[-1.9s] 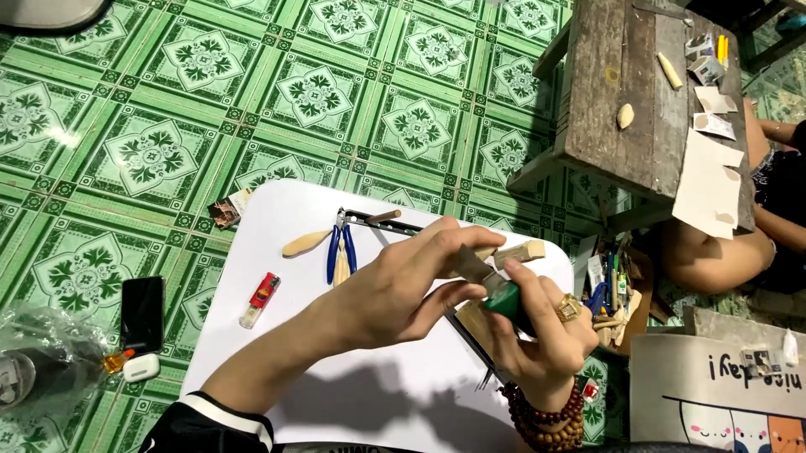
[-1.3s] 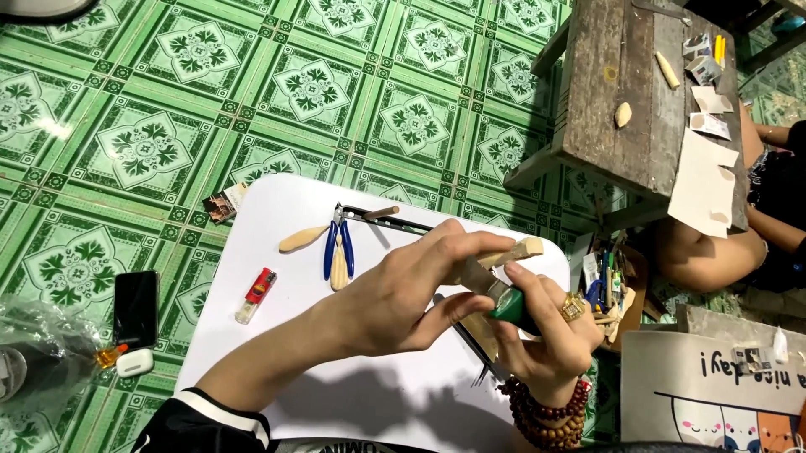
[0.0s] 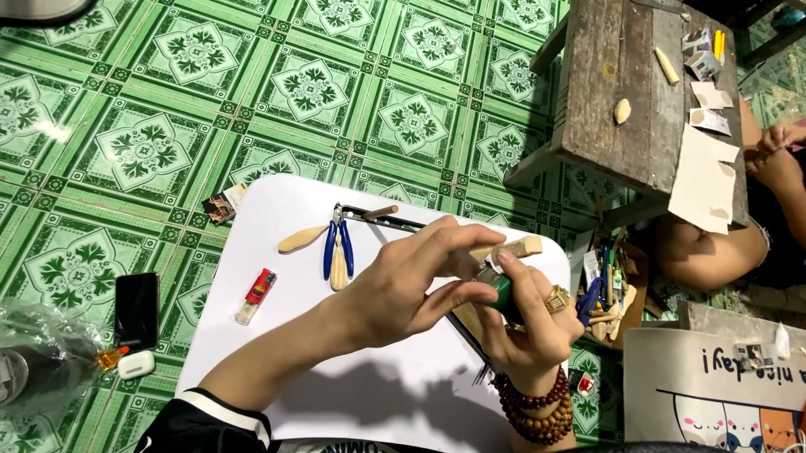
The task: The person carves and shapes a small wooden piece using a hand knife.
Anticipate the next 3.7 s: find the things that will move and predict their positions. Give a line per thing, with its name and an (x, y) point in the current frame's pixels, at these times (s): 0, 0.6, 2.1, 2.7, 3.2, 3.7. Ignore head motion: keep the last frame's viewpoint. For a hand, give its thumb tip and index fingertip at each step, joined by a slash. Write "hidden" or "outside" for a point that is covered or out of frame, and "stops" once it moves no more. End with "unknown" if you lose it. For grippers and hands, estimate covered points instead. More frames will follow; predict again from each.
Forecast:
green-handled carving knife: (494, 282) (529, 262) (559, 280) (554, 264) (573, 261) (569, 263)
almond-shaped pale wooden piece: (477, 255) (464, 241) (498, 280) (498, 271) (500, 270) (495, 258)
left hand: (489, 294)/(495, 234) (468, 257)/(494, 209) (496, 299)/(515, 275) (505, 297)/(524, 269) (497, 287)/(519, 257) (495, 279)/(514, 243)
right hand: (476, 288)/(504, 250) (508, 275)/(530, 231) (516, 288)/(516, 247) (511, 282)/(509, 266) (529, 280)/(521, 262) (525, 270)/(521, 255)

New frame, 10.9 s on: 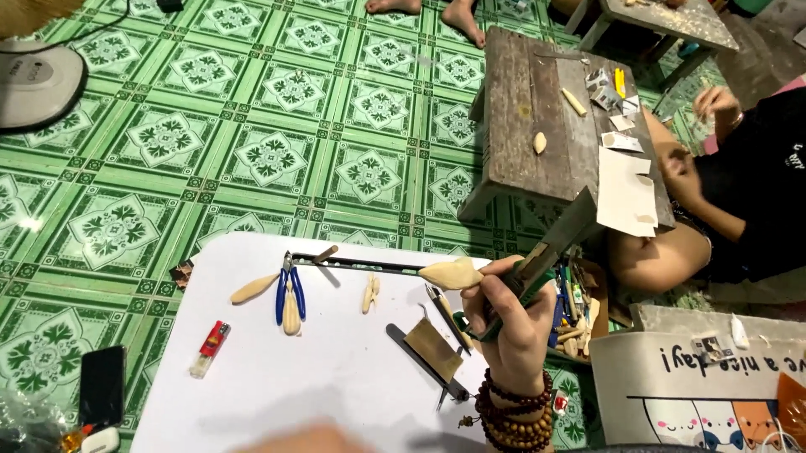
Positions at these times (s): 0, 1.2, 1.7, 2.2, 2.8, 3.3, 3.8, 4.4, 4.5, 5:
green-handled carving knife: (531, 268) (422, 286) (435, 291) (437, 299) (434, 294) (449, 282) (436, 293) (462, 276) (450, 281) (468, 278)
almond-shaped pale wooden piece: (451, 273) (391, 245) (412, 255) (425, 262) (422, 261) (427, 258) (428, 261) (415, 254) (412, 252) (419, 275)
left hand: outside (398, 288)/(410, 237) (417, 292)/(421, 240) (425, 300)/(432, 251) (420, 293)/(430, 248) (420, 285)/(424, 240) (426, 294)/(437, 251) (401, 269)/(429, 240) (399, 269)/(432, 235) (427, 285)/(432, 255)
right hand: (491, 283)/(486, 275) (413, 306)/(425, 257) (422, 302)/(447, 259) (424, 307)/(454, 263) (423, 302)/(451, 262) (429, 292)/(466, 252) (420, 300)/(455, 263) (443, 292)/(469, 248) (431, 293)/(460, 251) (451, 286)/(480, 246)

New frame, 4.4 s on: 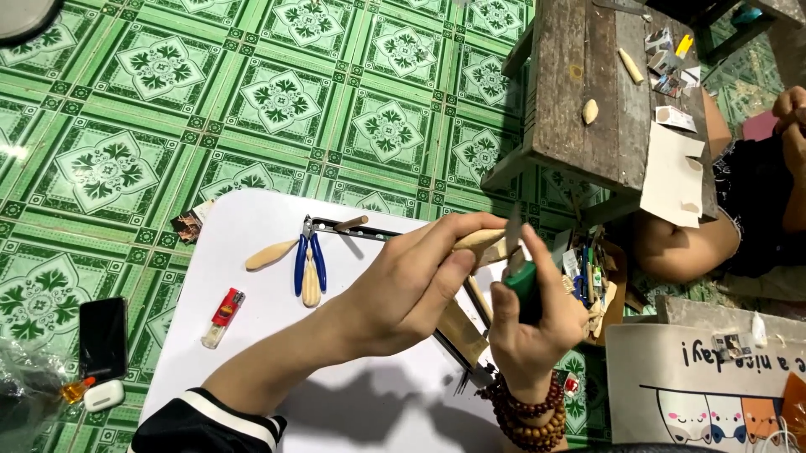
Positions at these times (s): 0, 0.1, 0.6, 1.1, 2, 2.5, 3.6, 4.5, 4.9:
green-handled carving knife: (518, 264) (502, 267) (522, 266) (532, 270) (547, 273) (492, 277) (498, 266) (494, 261) (517, 260)
almond-shaped pale wooden piece: (480, 239) (478, 238) (480, 263) (462, 233) (479, 256) (495, 240) (500, 238) (468, 231) (465, 243)
left hand: (462, 256)/(497, 224) (460, 257)/(504, 220) (487, 276)/(500, 243) (460, 242)/(464, 215) (470, 267)/(488, 260) (466, 276)/(501, 219) (480, 264)/(499, 222) (485, 269)/(490, 211) (459, 264)/(490, 215)
right hand: (495, 280)/(526, 232) (479, 279)/(515, 235) (502, 274)/(540, 232) (504, 281)/(539, 223) (505, 287)/(543, 242) (479, 293)/(506, 256) (489, 277)/(516, 247) (488, 276)/(516, 243) (505, 272)/(536, 238)

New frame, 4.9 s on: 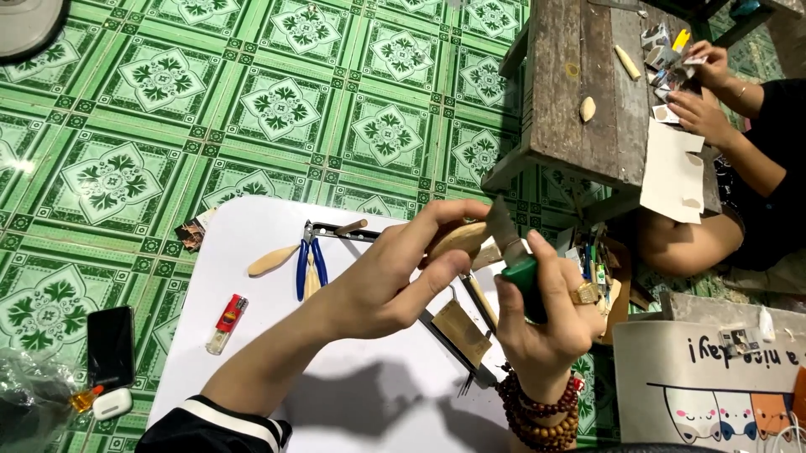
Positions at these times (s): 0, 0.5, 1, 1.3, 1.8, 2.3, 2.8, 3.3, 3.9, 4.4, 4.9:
green-handled carving knife: (515, 257) (488, 263) (468, 273) (470, 273) (467, 270) (479, 271) (474, 268) (475, 271) (477, 271) (484, 269) (489, 275)
almond-shaped pale wooden piece: (461, 240) (469, 239) (461, 245) (459, 249) (460, 246) (452, 254) (455, 248) (476, 243) (481, 243) (484, 241) (471, 245)
left hand: (455, 261)/(485, 212) (472, 271)/(478, 231) (472, 302)/(473, 249) (470, 289)/(469, 253) (469, 294)/(467, 267) (477, 292)/(446, 270) (475, 290)/(453, 265) (470, 294)/(484, 244) (476, 285)/(488, 234) (479, 278)/(498, 223) (477, 279)/(480, 237)
right hand: (503, 269)/(533, 234) (485, 275)/(512, 242) (468, 281)/(489, 247) (466, 278)/(492, 247) (467, 284)/(488, 250) (483, 278)/(507, 252) (475, 279)/(501, 249) (474, 284)/(503, 249) (471, 284)/(503, 251) (473, 279)/(506, 248) (480, 279)/(510, 248)

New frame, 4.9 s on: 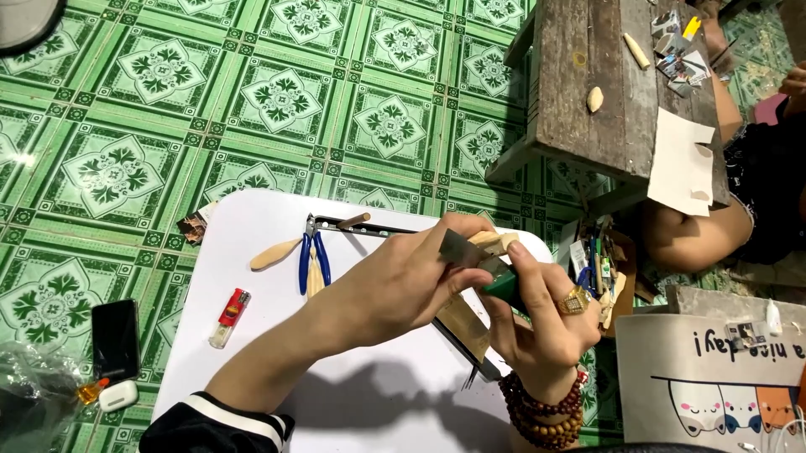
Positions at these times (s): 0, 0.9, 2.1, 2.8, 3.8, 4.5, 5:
green-handled carving knife: (495, 271) (508, 256) (537, 254) (535, 268) (560, 283) (570, 282) (573, 280)
almond-shaped pale wooden piece: (479, 240) (469, 244) (445, 223) (467, 242) (490, 284) (497, 272) (492, 264)
left hand: (484, 275)/(488, 232) (486, 265)/(468, 240) (472, 280)/(470, 149) (478, 266)/(440, 257) (490, 308)/(442, 287) (477, 281)/(492, 242) (476, 278)/(477, 240)
right hand: (486, 275)/(517, 243) (504, 268)/(535, 236) (520, 279)/(542, 232) (519, 286)/(541, 237) (519, 299)/(520, 258) (522, 294)/(524, 265) (523, 289)/(533, 250)

